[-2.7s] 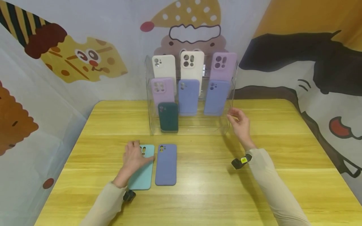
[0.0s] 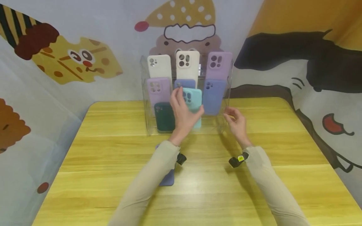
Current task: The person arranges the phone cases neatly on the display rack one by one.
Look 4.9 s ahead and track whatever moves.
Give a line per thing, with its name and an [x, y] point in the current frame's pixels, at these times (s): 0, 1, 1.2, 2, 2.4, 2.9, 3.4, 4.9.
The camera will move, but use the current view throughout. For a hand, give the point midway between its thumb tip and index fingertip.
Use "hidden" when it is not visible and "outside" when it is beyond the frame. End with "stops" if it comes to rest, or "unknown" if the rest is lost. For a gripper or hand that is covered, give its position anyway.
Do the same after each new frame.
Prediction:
left hand: [193, 96] [196, 102] [197, 103] [195, 105] [195, 106] [189, 118] [173, 137] [168, 154]

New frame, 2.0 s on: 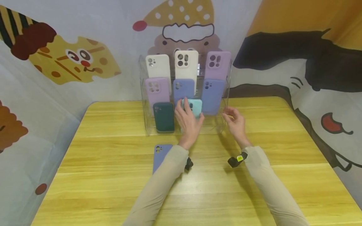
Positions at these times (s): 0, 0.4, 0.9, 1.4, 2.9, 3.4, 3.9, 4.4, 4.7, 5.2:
blue-violet phone case: [163, 164] [163, 164] [163, 164] [163, 164] [161, 166] [167, 161] [194, 145] [214, 113] [217, 104] [217, 107]
left hand: [194, 105] [194, 106] [188, 118] [172, 137] [167, 154] [174, 147] [200, 130] [218, 99] [222, 91] [222, 95]

